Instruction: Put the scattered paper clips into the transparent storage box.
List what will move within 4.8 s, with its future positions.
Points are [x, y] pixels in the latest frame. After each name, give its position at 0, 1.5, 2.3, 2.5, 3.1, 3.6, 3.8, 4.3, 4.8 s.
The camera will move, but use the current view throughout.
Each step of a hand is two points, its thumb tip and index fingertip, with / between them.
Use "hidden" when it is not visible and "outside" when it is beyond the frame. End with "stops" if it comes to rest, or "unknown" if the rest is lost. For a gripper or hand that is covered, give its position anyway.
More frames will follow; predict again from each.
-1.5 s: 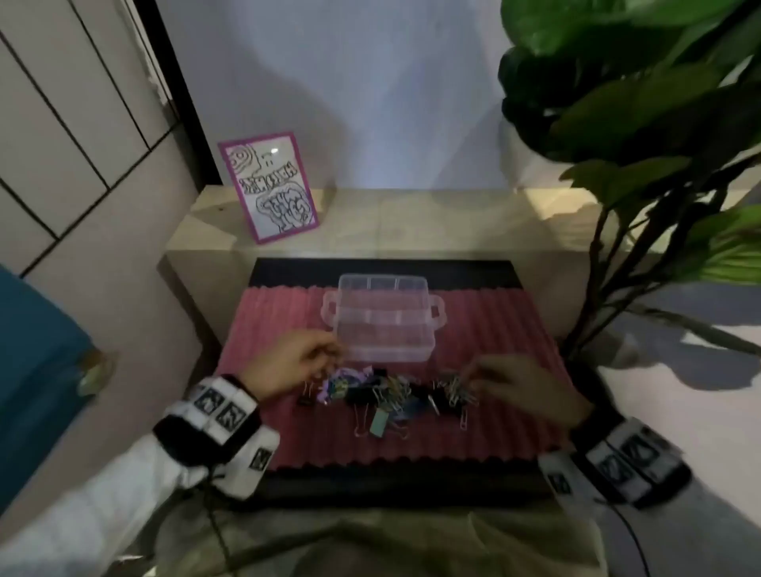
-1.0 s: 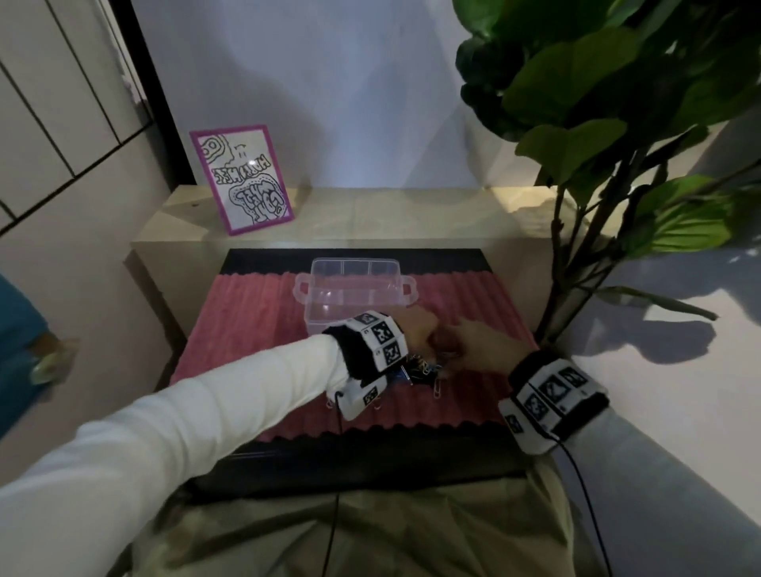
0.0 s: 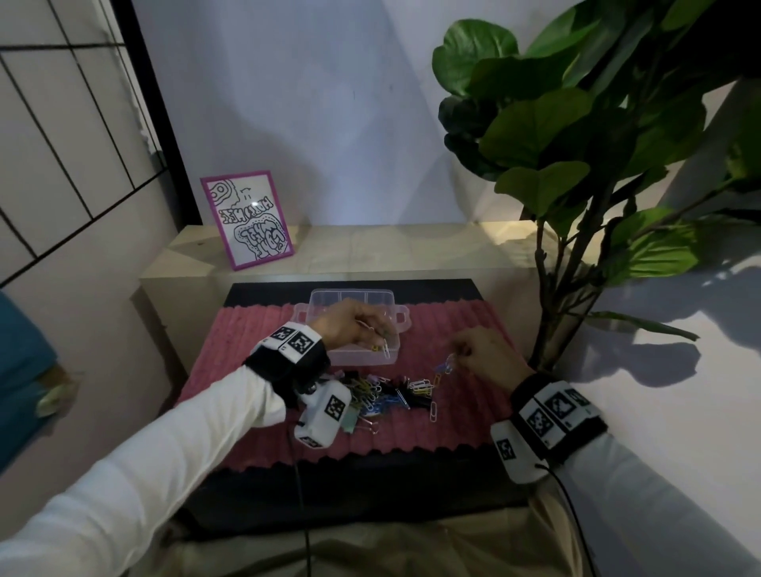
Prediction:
white and yellow paper clips: hidden hidden [395, 324] [373, 307] [362, 344] stops
pink paper clip: hidden hidden [424, 385] [418, 384] [397, 321] hidden hidden hidden hidden
left hand: [383, 345]/[394, 336] [412, 359]/[419, 361] [395, 334]/[402, 320] [370, 316]/[378, 303] [331, 345]/[349, 342] [359, 395]/[360, 374] [357, 392]/[362, 371] [350, 369]/[358, 373] [325, 354]/[335, 352]
right hand: [459, 356]/[444, 352] [439, 367]/[437, 363] [427, 387]/[434, 384] [424, 392]/[429, 377] [403, 320]/[403, 318] [375, 376]/[370, 376] [380, 374]/[375, 375] [369, 394]/[367, 386] [383, 379]/[381, 375]

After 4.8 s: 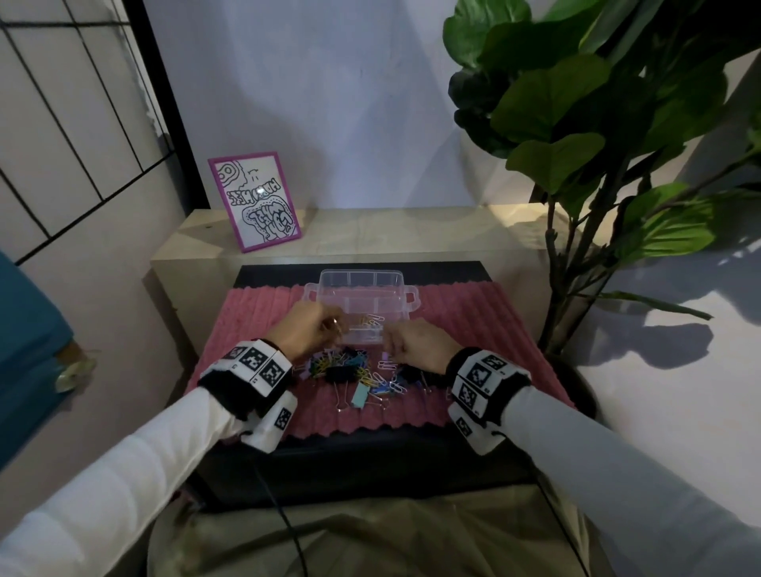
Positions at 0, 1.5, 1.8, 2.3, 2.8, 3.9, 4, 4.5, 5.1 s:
white paper clip: [338, 325] [369, 299] hidden hidden hidden hidden hidden hidden hidden
pale pink paper clip: [385, 359] [396, 321] [397, 297] hidden hidden hidden hidden hidden hidden
blue paper clip: hidden hidden hidden hidden [371, 341] [381, 320] [381, 320] hidden hidden
left hand: [335, 332]/[344, 330] [366, 302]/[368, 296] [351, 306]/[370, 301] [316, 359]/[325, 351] [323, 362]/[331, 341] [351, 308]/[358, 300] [359, 303]/[366, 294] [354, 312]/[374, 300] [318, 382]/[331, 362]
right hand: [393, 357]/[390, 353] [408, 332]/[401, 329] [408, 307]/[402, 308] [360, 350]/[361, 349] [376, 343]/[371, 337] [402, 313]/[389, 314] [402, 344]/[394, 343] [385, 371]/[383, 365] [386, 317]/[386, 316]

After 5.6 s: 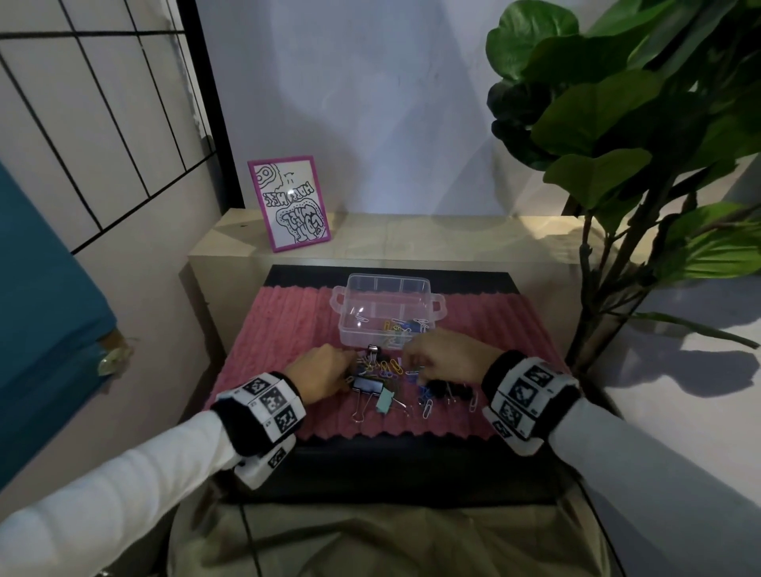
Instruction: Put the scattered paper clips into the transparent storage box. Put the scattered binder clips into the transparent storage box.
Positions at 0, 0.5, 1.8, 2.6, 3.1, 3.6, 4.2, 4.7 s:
blue paper clip: hidden [424, 347] [460, 347] hidden hidden hidden hidden hidden
white paper clip: [428, 408] [428, 408] [428, 408] [428, 408] [415, 394] [403, 381] [380, 361] [399, 320]
left hand: [347, 383]/[349, 371] [353, 332]/[356, 332] [346, 316]/[368, 301] [369, 367]/[385, 367] [428, 404]/[434, 371] [408, 375]/[416, 366] [382, 354]/[393, 345] [401, 305]/[407, 297]
right hand: [417, 380]/[409, 366] [423, 353]/[421, 348] [459, 352]/[455, 349] [442, 321]/[428, 321] [467, 407]/[475, 388] [446, 372]/[438, 369] [408, 403]/[411, 371] [436, 357]/[435, 356]

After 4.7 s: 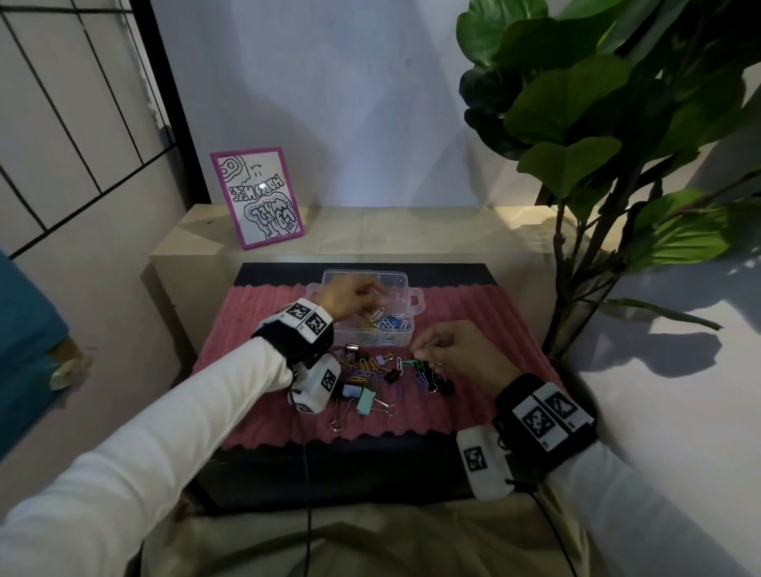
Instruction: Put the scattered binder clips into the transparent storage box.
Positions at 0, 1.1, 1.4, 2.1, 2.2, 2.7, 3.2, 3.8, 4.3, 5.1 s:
yellow paper clip: hidden hidden [373, 365] [352, 351] [353, 340] [380, 306] [389, 321] hidden hidden hidden
yellow paper clip: hidden hidden hidden hidden hidden hidden hidden hidden [358, 362] [373, 353]
left hand: [379, 301]/[384, 293] [362, 384]/[375, 363] [354, 365]/[369, 352] [339, 340]/[354, 334] [338, 333]/[355, 327] [375, 304]/[380, 296] [358, 312]/[371, 312] [382, 375]/[384, 367] [366, 357]/[370, 355] [375, 361]/[388, 355]
right hand: [415, 353]/[414, 353] [425, 358]/[415, 361] [421, 382]/[412, 363] [410, 361]/[411, 353] [411, 363]/[409, 358] [434, 336]/[428, 331] [437, 325]/[422, 328] [409, 362]/[407, 356] [405, 369]/[406, 366] [400, 373]/[404, 370]

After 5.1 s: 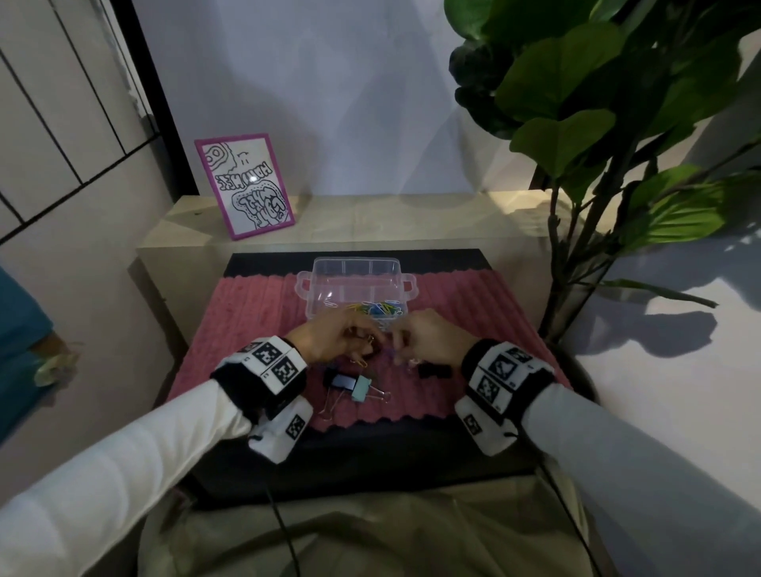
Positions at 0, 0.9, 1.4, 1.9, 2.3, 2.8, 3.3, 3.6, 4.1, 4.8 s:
blue paper clip: hidden hidden hidden hidden hidden hidden [274, 342] [286, 329] [337, 290] hidden
yellow paper clip: hidden hidden hidden hidden hidden [331, 359] [331, 359] [331, 359] [356, 341] [392, 316]
left hand: [370, 348]/[382, 341] [381, 365]/[384, 362] [352, 290]/[359, 292] [298, 336]/[312, 342] [337, 363]/[344, 349] [306, 336]/[315, 331] [271, 348]/[285, 345] [282, 329]/[293, 321] [328, 294]/[339, 288] [285, 312]/[302, 309]
right hand: [395, 359]/[399, 356] [395, 291]/[386, 293] [417, 361]/[405, 347] [402, 318]/[401, 318] [369, 337]/[355, 339] [374, 355]/[373, 358] [371, 334]/[366, 335] [365, 338]/[364, 339] [337, 342]/[324, 343] [386, 311]/[383, 308]

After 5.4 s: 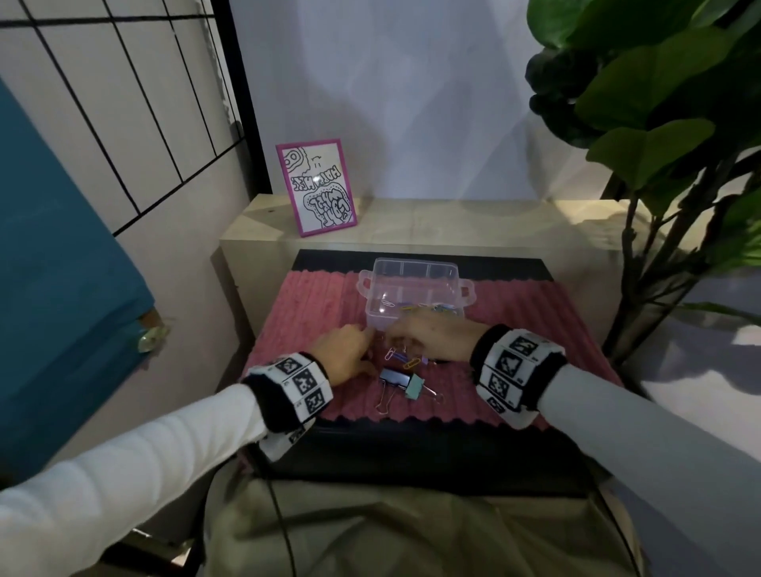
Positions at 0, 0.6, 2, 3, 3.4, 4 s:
yellow and blue paper clips: hidden [363, 346] [389, 278] hidden hidden hidden
left hand: [377, 371]/[370, 346] [358, 353]/[361, 344] [383, 281]/[393, 278] [374, 310]/[393, 304] [372, 310]/[387, 302] [316, 361]/[332, 353]
right hand: [410, 348]/[393, 347] [409, 332]/[407, 328] [471, 322]/[450, 325] [476, 358]/[480, 354] [466, 290]/[465, 287] [477, 320]/[462, 313]

